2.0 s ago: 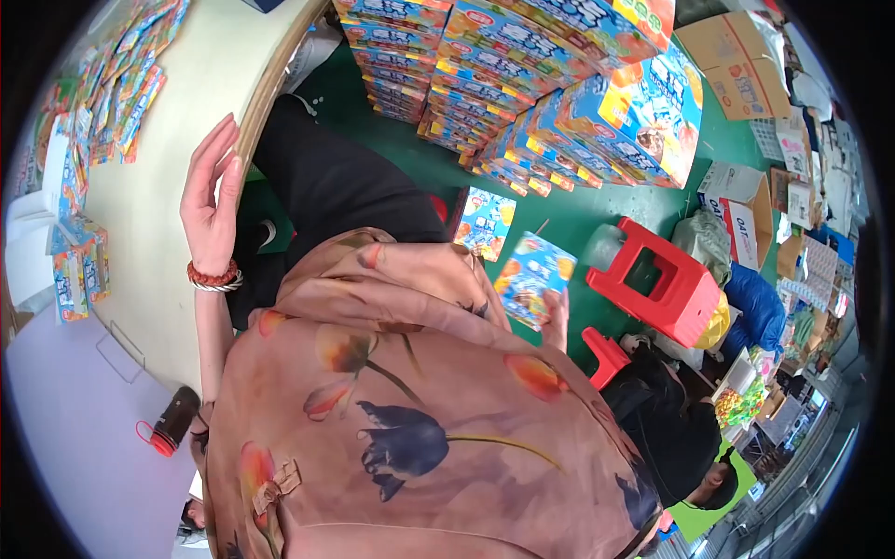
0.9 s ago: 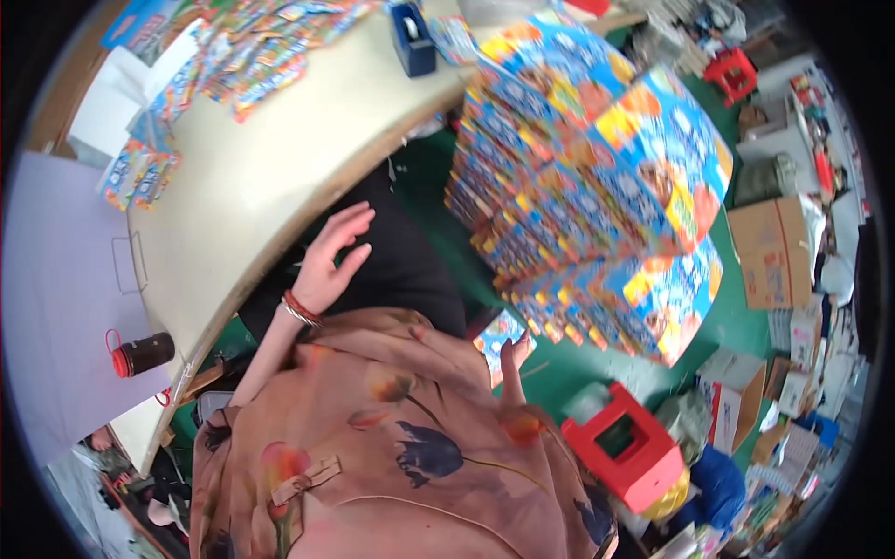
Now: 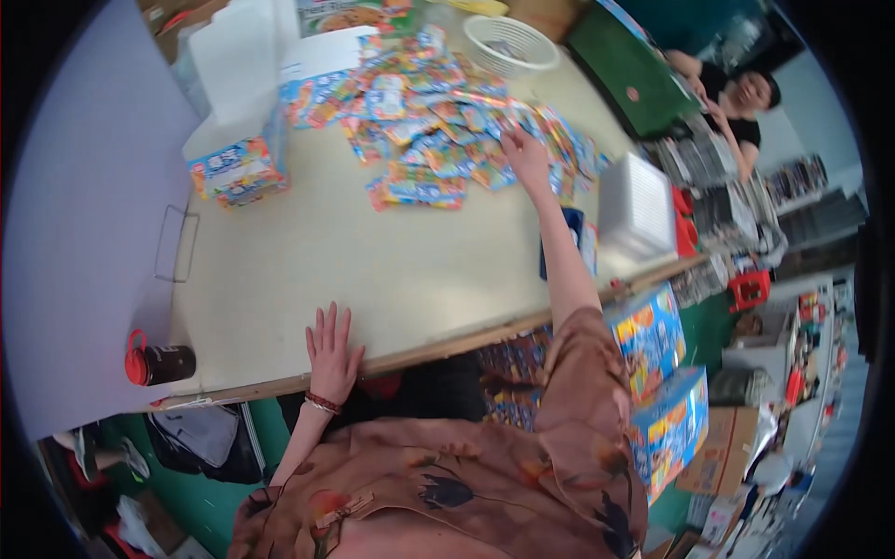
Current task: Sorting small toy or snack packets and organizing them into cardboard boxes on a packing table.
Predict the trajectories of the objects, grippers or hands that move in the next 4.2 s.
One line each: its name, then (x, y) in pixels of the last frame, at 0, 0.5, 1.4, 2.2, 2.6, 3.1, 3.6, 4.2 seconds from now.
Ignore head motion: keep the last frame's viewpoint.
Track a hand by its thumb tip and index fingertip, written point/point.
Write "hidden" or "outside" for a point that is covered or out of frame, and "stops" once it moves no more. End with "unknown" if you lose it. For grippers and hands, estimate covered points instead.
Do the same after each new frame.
open display box with white lid: (232, 161) (226, 146) (297, 258) (256, 255) stops
stack of colorful snack packets: hidden hidden (376, 94) (388, 98) (392, 96) (387, 101) (364, 142) (365, 223)
small bunch of colorful snack packets: hidden hidden hidden hidden hidden hidden (423, 143) (435, 219)
left hand: (357, 347)/(347, 312) (375, 344)/(360, 309) (296, 380)/(267, 370) (374, 105)/(351, 126) (414, 104)/(383, 111) (408, 117)/(388, 115) (386, 165)/(365, 158) (385, 246)/(377, 237)
right hand: (503, 137)/(505, 134) (253, 148)/(248, 122) (345, 329)/(339, 325) (465, 120)/(485, 104) (431, 106)/(434, 95) (427, 113)/(431, 96) (460, 176)/(471, 168) (424, 217)/(431, 207)

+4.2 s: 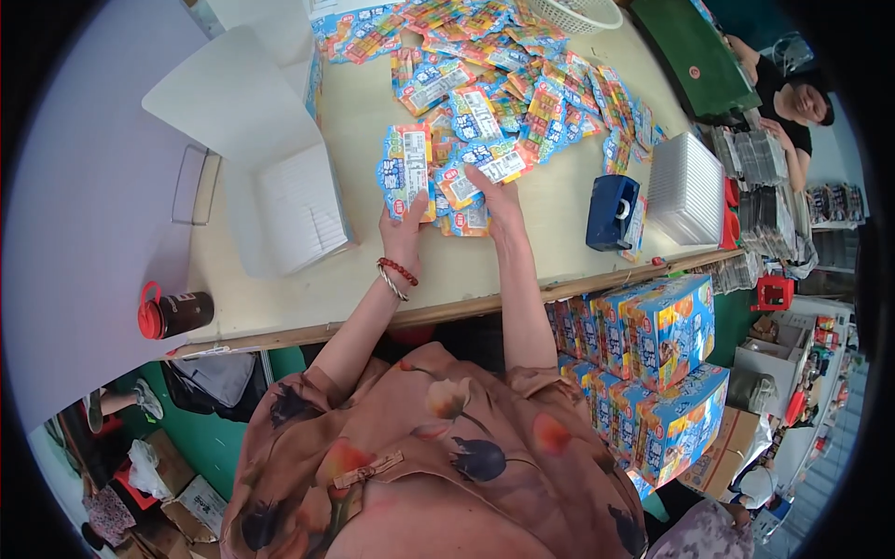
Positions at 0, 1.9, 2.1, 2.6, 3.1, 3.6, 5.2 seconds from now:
stack of colorful snack packets: (406, 170) (418, 182) (403, 182) (484, 212) (484, 218) (463, 215) (462, 231)
small bunch of colorful snack packets: (480, 170) (485, 221) (488, 225) hidden hidden hidden hidden
left hand: (424, 195)/(415, 185) (418, 209)/(419, 199) (404, 206)/(398, 191) (471, 244)/(435, 202) (473, 247)/(448, 211) (461, 253)/(426, 204) (446, 230)/(435, 216)
right hand: (468, 167)/(476, 157) (474, 229)/(474, 196) (478, 234)/(477, 203) (505, 203)/(483, 198) (530, 212)/(503, 200) (478, 213)/(483, 208) (419, 288)/(482, 228)

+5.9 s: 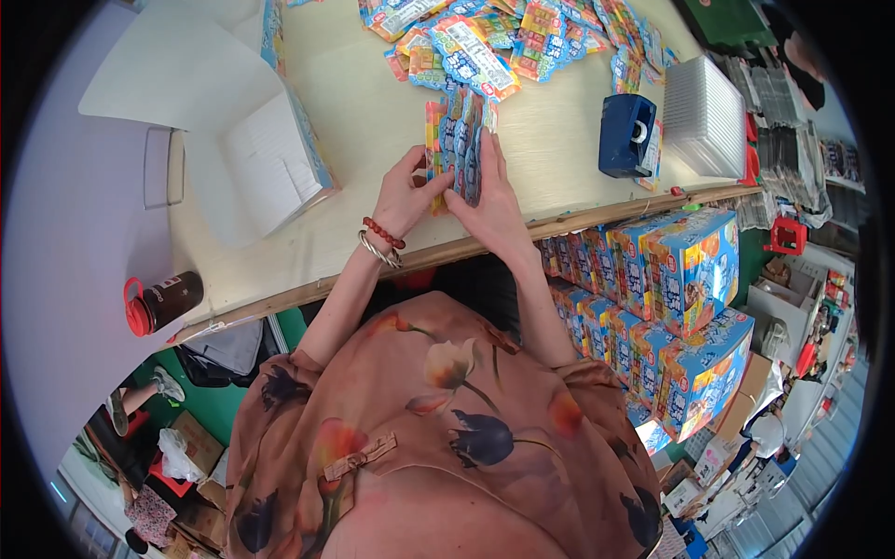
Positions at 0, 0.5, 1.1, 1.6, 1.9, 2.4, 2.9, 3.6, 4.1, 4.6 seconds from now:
left hand: (450, 173)/(443, 157) (471, 179)/(459, 171) (445, 172)/(434, 153) (432, 169)/(411, 153) (458, 162)/(420, 143) (447, 163)/(430, 134) (443, 152)/(425, 137) (474, 158)/(431, 124) (459, 159)/(468, 144) (452, 150)/(473, 131)
right hand: (453, 195)/(493, 131) (473, 170)/(505, 121) (496, 153)/(536, 113) (494, 155)/(528, 106) (498, 158)/(526, 105) (499, 156)/(530, 105) (486, 157)/(516, 108) (460, 162)/(494, 108) (491, 157)/(524, 110) (491, 176)/(524, 110)

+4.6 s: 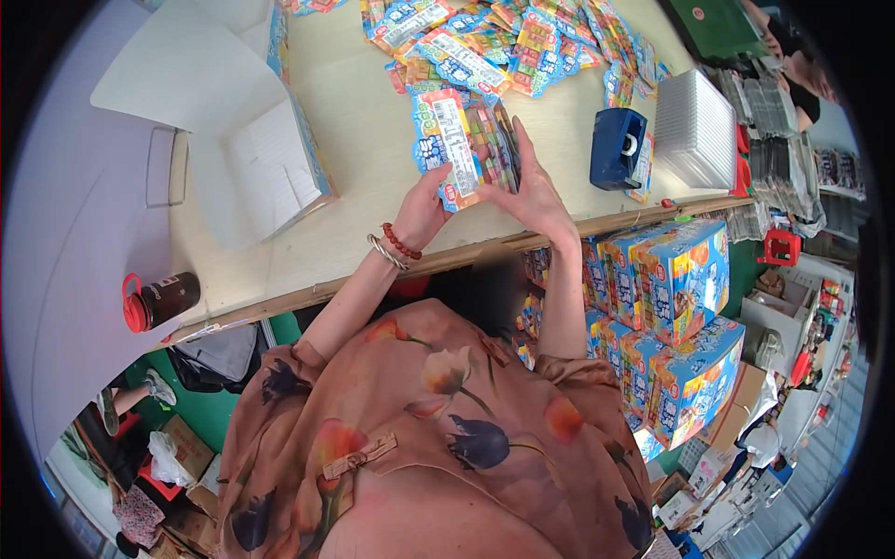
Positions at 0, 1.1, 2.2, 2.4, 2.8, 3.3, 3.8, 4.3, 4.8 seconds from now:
stack of colorful snack packets: (464, 147) (450, 177) (424, 187) (424, 182) (429, 176) (435, 182) (430, 183) (433, 188) (433, 192)
blue snack packet: hidden hidden (452, 63) (452, 63) (452, 63) (453, 62) (426, 157) hidden hidden
blue snack packet: hidden hidden hidden hidden hidden hidden (441, 97) (465, 104) (452, 150)
left hand: (445, 162)/(467, 144) (434, 200)/(419, 113) (416, 211)/(352, 139) (413, 205)/(346, 136) (420, 205)/(360, 132) (423, 208)/(397, 163) (422, 208)/(373, 140) (424, 225)/(394, 173) (417, 237)/(389, 179)
right hand: (483, 187)/(516, 124) (487, 174)/(474, 135) (474, 164)/(464, 151) (471, 158)/(463, 149) (474, 153)/(466, 152) (462, 97)/(472, 53) (458, 148)/(450, 149) (478, 126)/(489, 111) (486, 156)/(467, 131)

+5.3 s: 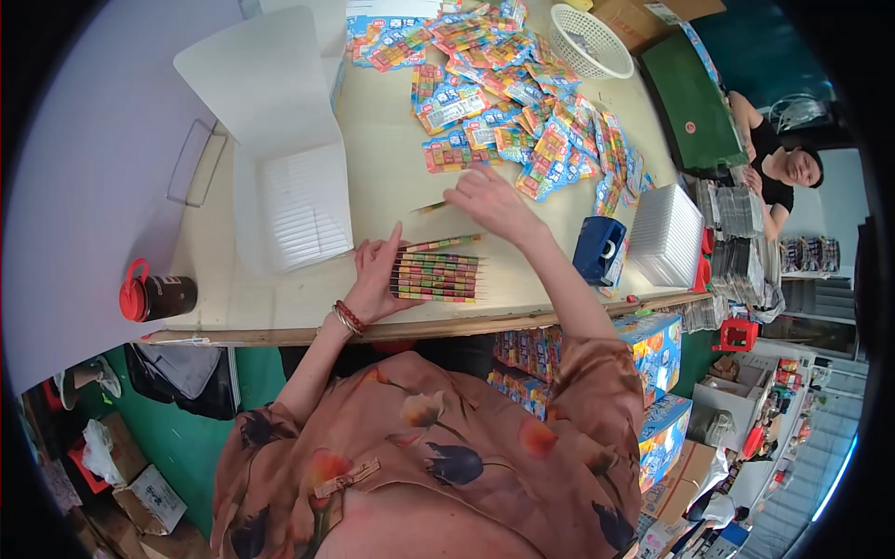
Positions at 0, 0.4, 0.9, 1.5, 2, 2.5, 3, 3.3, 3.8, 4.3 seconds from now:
stack of colorful snack packets: (436, 273) (441, 268) (443, 268) (447, 258) (440, 259) (440, 259) (441, 262) (442, 273) (311, 204) (309, 208)
blue snack packet: (548, 161) (548, 161) (520, 176) hidden hidden hidden hidden hidden hidden hidden
left hand: (422, 302)/(398, 226) (429, 299)/(408, 220) (430, 297)/(420, 233) (433, 292)/(398, 202) (425, 294)/(394, 205) (419, 298)/(402, 209) (422, 289)/(415, 226) (423, 295)/(419, 238) (299, 255)/(266, 169) (303, 237)/(278, 170)
right hand: (463, 204)/(451, 198) (495, 173)/(505, 170) (530, 173)/(534, 168) (518, 251)/(490, 220) (502, 252)/(493, 218) (482, 251)/(480, 224) (469, 299)/(481, 222) (464, 306)/(485, 234) (356, 243)/(362, 145) (341, 208)/(341, 158)

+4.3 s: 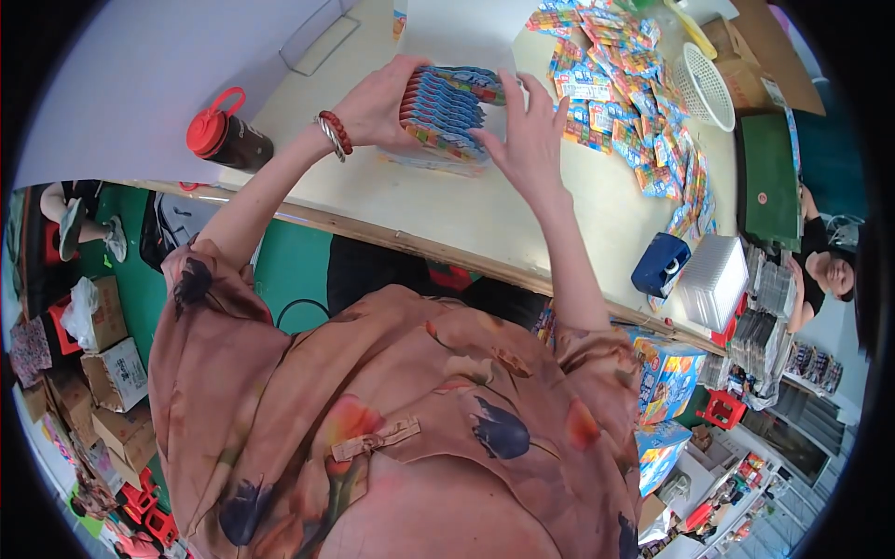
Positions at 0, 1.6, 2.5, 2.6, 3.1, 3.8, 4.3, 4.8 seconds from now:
open display box with white lid: (450, 84) (450, 84) (462, 97) (465, 96) (468, 84) stops
stack of colorful snack packets: (447, 112) (442, 130) (449, 135) (447, 136) (446, 137) (444, 132) (444, 140) (460, 136)
left hand: (426, 137)/(430, 66) (412, 152)/(428, 95) (457, 129)/(451, 91) (458, 127)/(452, 98) (454, 110)/(452, 94) (443, 112)/(451, 88) (418, 116)/(448, 81) (458, 136)/(464, 87)
right hand: (478, 127)/(504, 82) (467, 158)/(469, 154) (513, 118)/(517, 110) (516, 118)/(529, 103) (494, 125)/(485, 119) (477, 117)/(470, 103) (485, 130)/(473, 108) (514, 101)/(552, 79)

